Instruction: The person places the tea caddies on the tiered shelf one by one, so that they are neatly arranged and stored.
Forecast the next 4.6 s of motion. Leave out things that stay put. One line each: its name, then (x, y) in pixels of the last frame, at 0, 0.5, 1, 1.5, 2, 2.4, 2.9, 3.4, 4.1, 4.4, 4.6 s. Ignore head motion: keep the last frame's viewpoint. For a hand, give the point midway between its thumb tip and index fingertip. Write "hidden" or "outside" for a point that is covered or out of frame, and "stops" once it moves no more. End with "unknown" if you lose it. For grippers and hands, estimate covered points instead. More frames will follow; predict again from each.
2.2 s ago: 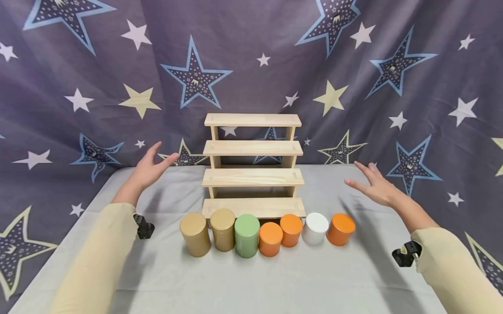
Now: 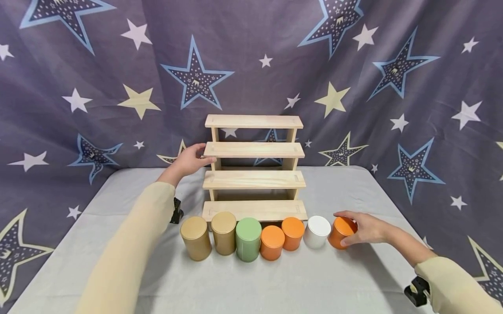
orange tea caddy: (342, 233) (342, 233) (342, 233) (344, 231) (346, 221) (349, 212) (346, 201) (338, 192) (320, 170) (312, 163) (306, 159)
right hand: (331, 228) (332, 228) (333, 229) (334, 227) (338, 215) (340, 205) (339, 194) (331, 185) (312, 164) (304, 157) (299, 153)

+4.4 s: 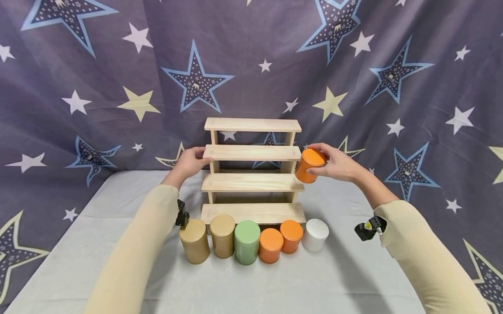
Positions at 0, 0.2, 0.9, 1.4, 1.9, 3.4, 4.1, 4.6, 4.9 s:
orange tea caddy: (310, 166) (305, 162) (284, 155) (269, 150) (257, 146) (234, 146) stops
right hand: (302, 160) (298, 156) (276, 147) (261, 143) (249, 139) (228, 138) (230, 137) (231, 140) (233, 140)

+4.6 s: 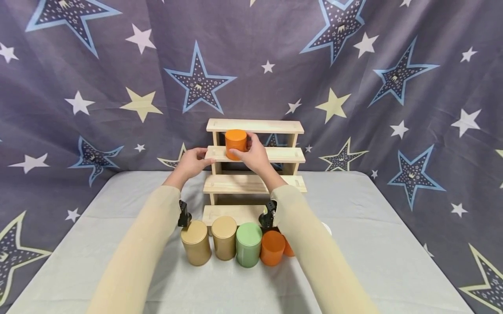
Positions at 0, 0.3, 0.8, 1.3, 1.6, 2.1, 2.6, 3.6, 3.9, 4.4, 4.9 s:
right hand: (234, 141) (235, 141) (243, 143) (257, 148) (265, 151) (278, 161) (289, 176) (310, 211) (315, 223) (320, 231) (319, 235)

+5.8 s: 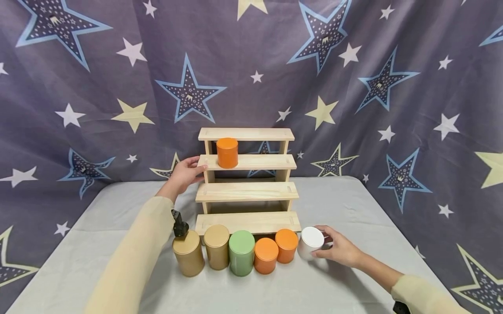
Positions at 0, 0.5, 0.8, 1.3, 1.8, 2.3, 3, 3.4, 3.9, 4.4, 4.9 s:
white tea caddy: (310, 243) (312, 243) (313, 239) (315, 230) (315, 224) (314, 213) (312, 193) (305, 188) (300, 180) (291, 172) (280, 163)
right hand: (306, 240) (308, 238) (309, 234) (312, 226) (312, 219) (311, 209) (307, 190) (302, 183) (295, 177) (287, 167) (277, 158)

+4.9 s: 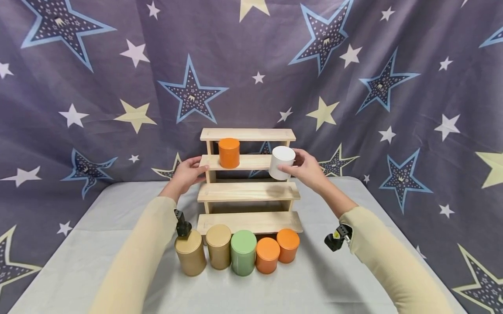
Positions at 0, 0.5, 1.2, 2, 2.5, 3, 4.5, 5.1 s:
white tea caddy: (281, 163) (276, 159) (269, 154) (259, 153) (257, 151) (258, 151) (251, 151) (251, 151)
right hand: (279, 158) (273, 154) (265, 150) (254, 149) (253, 148) (253, 148) (248, 146) (253, 148)

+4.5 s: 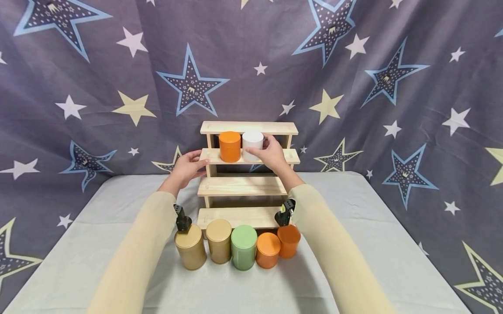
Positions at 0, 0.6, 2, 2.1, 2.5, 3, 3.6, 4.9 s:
right hand: (249, 141) (255, 142) (267, 162) (268, 164) (270, 176) (275, 190) (282, 212) (289, 237)

